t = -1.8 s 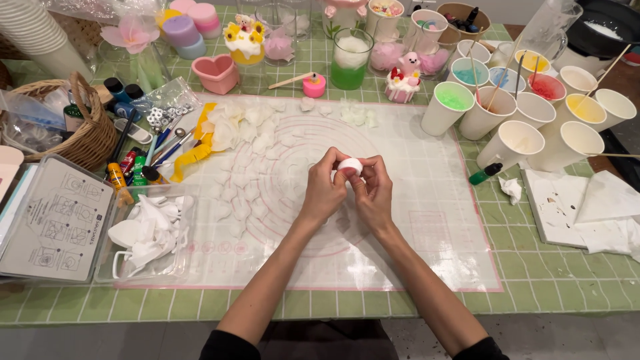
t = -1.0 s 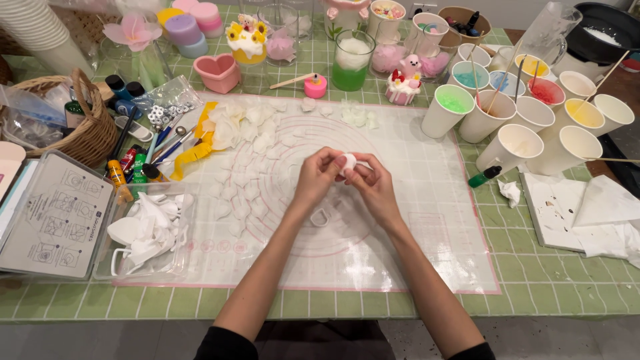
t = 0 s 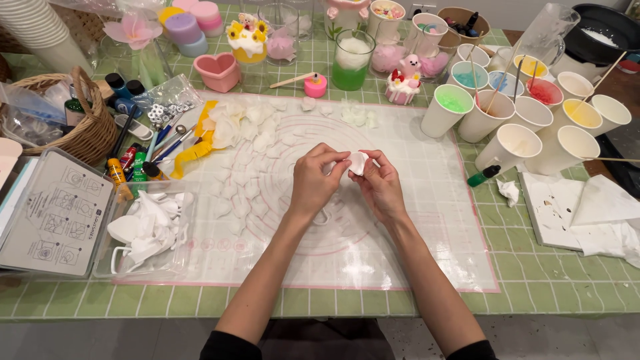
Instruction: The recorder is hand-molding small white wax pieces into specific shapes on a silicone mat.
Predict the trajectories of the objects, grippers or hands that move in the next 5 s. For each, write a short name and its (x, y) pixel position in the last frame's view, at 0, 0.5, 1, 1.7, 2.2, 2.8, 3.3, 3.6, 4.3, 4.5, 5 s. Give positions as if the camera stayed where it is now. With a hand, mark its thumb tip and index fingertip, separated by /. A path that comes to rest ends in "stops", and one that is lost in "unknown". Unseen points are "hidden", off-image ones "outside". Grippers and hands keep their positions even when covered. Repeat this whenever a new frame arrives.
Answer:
white silicone petal mold half: (358, 164) (374, 170) (367, 180) (368, 184) (374, 181) (376, 177) (378, 176) (378, 172) (387, 170) stops
white silicone petal mold half: (324, 160) (310, 158) (314, 162) (317, 162) (316, 164) (322, 168) hidden hidden hidden hidden (295, 245)
small white petal cutter: (321, 217) (321, 217) (321, 217) (321, 217) (321, 217) (321, 217) (321, 217) (321, 217) (321, 217) (315, 215) (319, 183)
thin white wax petal: (355, 161) (335, 152) (341, 158) (342, 161) (349, 155) (350, 158) (296, 143) hidden hidden hidden hidden
left hand: (349, 163)/(349, 154) (328, 148)/(326, 152) (334, 155)/(331, 160) (338, 157)/(333, 161) (340, 155)/(338, 161) (344, 164)/(341, 163) (288, 147)/(283, 144) (222, 164)/(215, 159) (301, 241)/(303, 226) (317, 225)/(304, 214) (317, 195)/(324, 175)
right hand: (367, 159)/(360, 153) (358, 165)/(362, 166) (349, 169)/(349, 163) (346, 169)/(349, 166) (353, 166)/(356, 163) (357, 164)/(349, 169) (374, 155)/(365, 150) (375, 152)/(367, 148) (393, 151)/(386, 143) (390, 151)/(385, 144) (386, 152)/(379, 147)

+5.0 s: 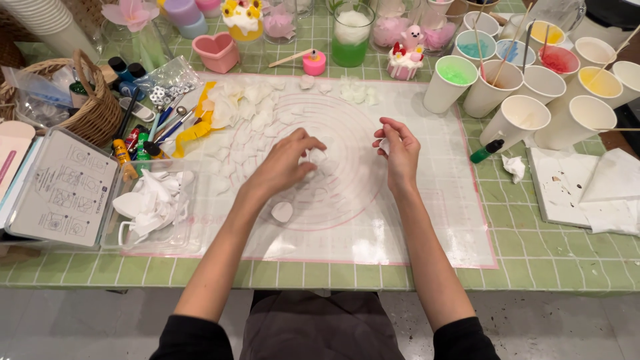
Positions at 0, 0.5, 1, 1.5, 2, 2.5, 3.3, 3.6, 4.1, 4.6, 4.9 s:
white silicone petal mold half: (385, 146) (387, 146) (391, 140) (374, 134) (360, 130) (346, 125) hidden hidden hidden hidden hidden
small white petal cutter: (316, 157) (327, 121) (327, 121) (327, 121) (328, 121) (333, 98) (330, 124) (331, 127) (330, 130) stops
left hand: (315, 170)/(322, 149) (311, 125)/(332, 118) (310, 117)/(321, 108) (320, 123)/(322, 114) (312, 123)/(321, 116) (333, 109)/(331, 90) (325, 134)/(330, 117) (319, 127)/(325, 122) (321, 133)/(323, 133) (323, 132)/(322, 136) (322, 132)/(323, 129)
right hand: (387, 126)/(380, 121) (388, 126)/(381, 121) (377, 127)/(373, 122) (345, 128)/(344, 119) (329, 132)/(336, 117) (340, 106)/(333, 108) (337, 131)/(338, 120) (333, 133)/(337, 120) (332, 136)/(336, 132) stops

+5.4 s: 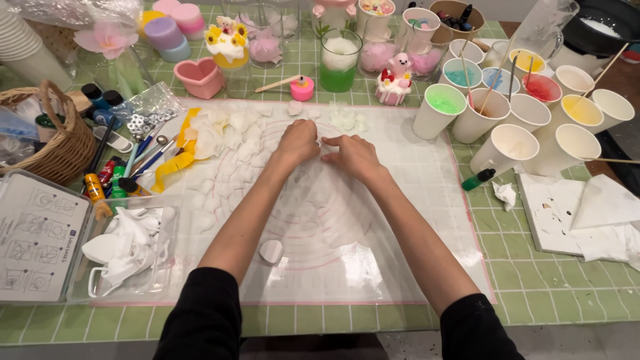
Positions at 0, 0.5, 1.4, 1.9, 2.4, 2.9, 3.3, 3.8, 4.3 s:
small white petal cutter: (320, 145) hidden hidden (297, 135) (305, 140) (313, 145) (319, 149) (313, 149) (311, 148)
left hand: (313, 146)/(312, 140) (326, 146)/(317, 137) (324, 130)/(313, 121) (308, 141)/(303, 126) (315, 143)/(312, 138) (316, 145)/(313, 138) (315, 142)/(310, 136) (309, 151)/(306, 143) (309, 152)/(304, 144)
right hand: (324, 160)/(324, 141) (323, 165)/(325, 151) (322, 164)/(326, 147) (341, 154)/(338, 143) (344, 156)/(339, 149) (335, 153)/(331, 148) (330, 153)/(326, 143) (317, 153)/(319, 146) (314, 156)/(319, 147)

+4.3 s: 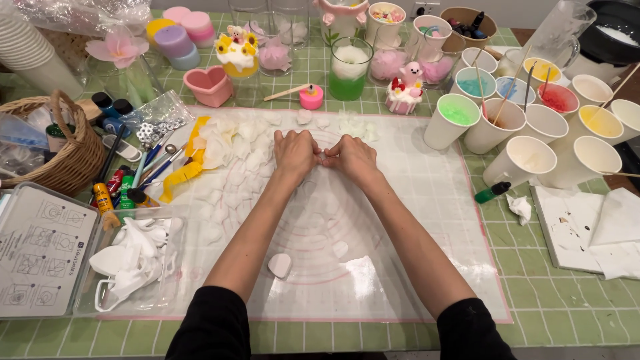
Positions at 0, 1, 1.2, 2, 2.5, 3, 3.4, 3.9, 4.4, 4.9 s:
white silicone petal mold half: hidden hidden hidden hidden hidden (358, 150) (362, 159) (362, 174) (357, 181) (362, 182)
small white petal cutter: (321, 156) (321, 157) (320, 158) hidden hidden (329, 130) (341, 135) (341, 149) (341, 152) (342, 155)
thin white wax petal: hidden hidden hidden hidden hidden (329, 130) (342, 136) (343, 144) (345, 151) (346, 158)
left hand: (318, 160)/(314, 151) (318, 158)/(317, 148) (316, 162)/(312, 142) (324, 157)/(321, 143) (329, 148)/(319, 138) (320, 128)/(320, 124) (331, 138)/(337, 129) (335, 152)/(346, 152) (338, 156)/(336, 146) (344, 163)/(346, 147)
right hand: (324, 164)/(329, 155) (330, 161)/(333, 145) (329, 164)/(332, 147) (322, 173)/(328, 154) (323, 171)/(333, 150) (332, 147)/(332, 116) (336, 151)/(348, 114) (338, 164)/(345, 138) (356, 158)/(347, 140) (354, 162)/(347, 163)

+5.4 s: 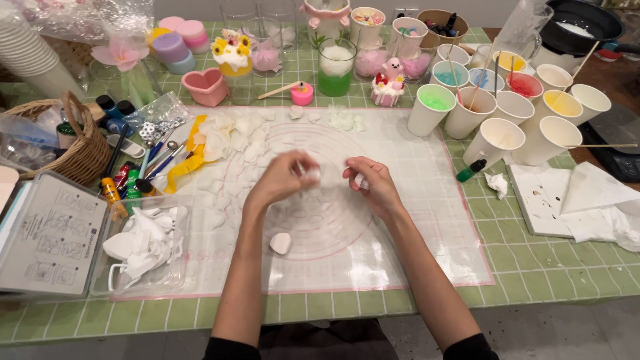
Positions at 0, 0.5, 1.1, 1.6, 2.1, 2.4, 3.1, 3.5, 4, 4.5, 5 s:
white silicone petal mold half: (360, 180) (348, 175) (337, 171) (337, 169) (330, 175) (326, 172) (330, 170) (334, 169) (353, 160) (357, 164) (358, 165)
white silicone petal mold half: (280, 243) (280, 243) (280, 243) (280, 243) (280, 243) (275, 241) (324, 175) (329, 175) (353, 165) stops
small white petal cutter: (313, 175) (309, 198) stops
left hand: (320, 177)/(319, 165) (319, 166)/(320, 166) (329, 170)/(329, 168) (331, 169)/(327, 168) (321, 171)/(318, 166) (274, 243)/(278, 221) (327, 180)/(329, 157) (329, 182)/(336, 160) (363, 171)/(361, 153) (358, 164)/(360, 159) (357, 162)/(361, 161)
right hand: (352, 161)/(346, 166) (356, 165)/(341, 153) (349, 164)/(333, 157) (335, 174)/(330, 159) (332, 178)/(323, 163) (331, 174)/(321, 160) (342, 165)/(325, 156) (338, 167)/(325, 157) (358, 165)/(349, 150) (362, 163)/(353, 157) (363, 164)/(354, 158)

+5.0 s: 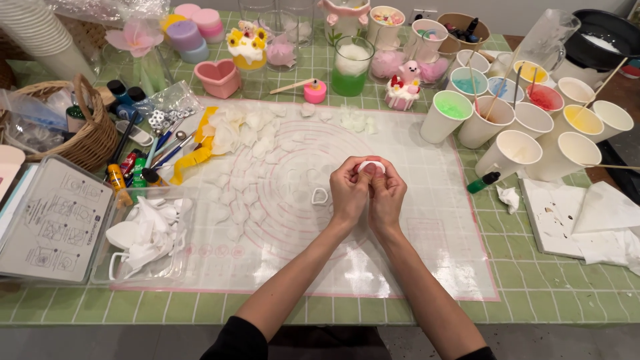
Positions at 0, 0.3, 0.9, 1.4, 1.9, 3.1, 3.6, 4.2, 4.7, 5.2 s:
white silicone petal mold half: (371, 166) (371, 159) (364, 165) (359, 164) (365, 167) (377, 183) (378, 185) (376, 186) hidden hidden
white silicone petal mold half: (371, 169) (371, 162) (364, 167) (348, 163) (337, 166) (323, 162) (327, 165) (328, 165) (294, 136) hidden
thin white wax petal: hidden hidden hidden hidden (363, 165) (351, 160) (355, 161) (355, 160) (320, 131) hidden
left hand: (371, 163)/(375, 162) (370, 158)/(372, 149) (367, 166)/(369, 161) (363, 160)/(360, 149) (356, 164)/(358, 151) (345, 157)/(345, 158) (349, 159)/(348, 158) (349, 157)/(349, 156) (314, 133)/(312, 133) (291, 121)/(284, 119)
right hand: (377, 165)/(367, 159) (376, 163)/(372, 148) (371, 165)/(368, 157) (367, 170)/(363, 147) (373, 166)/(363, 155) (356, 171)/(362, 163) (358, 170)/(360, 166) (357, 169)/(361, 170) (372, 161)/(370, 152) (381, 154)/(373, 150)

